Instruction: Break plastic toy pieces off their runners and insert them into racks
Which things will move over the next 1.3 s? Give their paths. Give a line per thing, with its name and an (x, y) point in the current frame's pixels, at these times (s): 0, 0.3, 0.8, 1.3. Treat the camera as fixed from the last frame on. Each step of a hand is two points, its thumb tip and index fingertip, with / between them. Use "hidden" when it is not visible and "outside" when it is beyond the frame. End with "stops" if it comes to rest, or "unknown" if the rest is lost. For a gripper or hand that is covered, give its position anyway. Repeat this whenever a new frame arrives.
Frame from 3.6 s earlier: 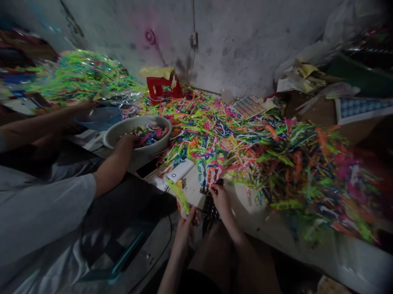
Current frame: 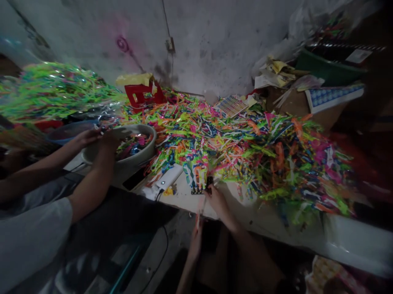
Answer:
orange and white plastic toy: hidden (202, 217) (180, 212) (195, 204)
black perforated tray: hidden hidden (202, 224) (215, 209)
right hand: (204, 194)/(206, 191) (203, 191)/(204, 191) (203, 191)/(204, 192) (222, 203)/(220, 196)

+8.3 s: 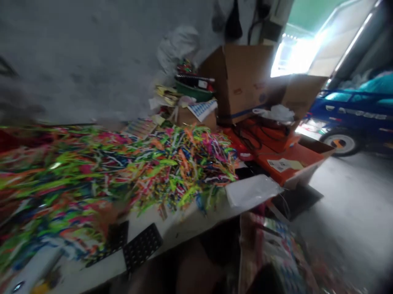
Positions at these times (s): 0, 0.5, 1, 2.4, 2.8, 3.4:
black bag: hidden hidden (172, 293) (160, 285) (156, 287) (155, 293)

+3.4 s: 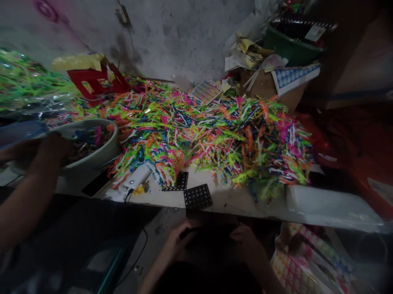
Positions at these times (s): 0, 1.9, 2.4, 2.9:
black bag: (210, 241) (184, 262) (193, 275) (201, 260)
left hand: (196, 232)/(197, 233) (166, 261)/(171, 231) (168, 284)/(194, 258) (187, 274)/(198, 265)
right hand: (236, 243)/(228, 239) (203, 249)/(188, 245) unknown

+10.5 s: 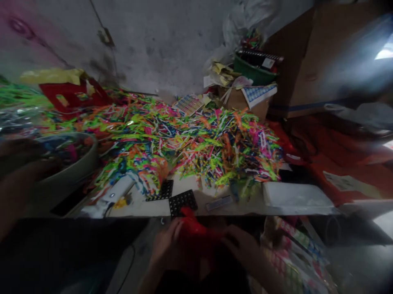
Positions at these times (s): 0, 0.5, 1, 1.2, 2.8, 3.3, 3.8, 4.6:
red bag: (198, 237) (199, 239) (201, 242) (199, 244) (165, 237) (178, 238) (190, 239) (207, 229)
left hand: (182, 225)/(186, 225) (194, 235)/(198, 230) (181, 233)/(187, 220) (182, 228)/(185, 227) unknown
right hand: (223, 240)/(220, 240) (209, 245)/(206, 247) (208, 278)/(206, 249) (203, 275)/(199, 272) (186, 232)/(178, 227) unknown

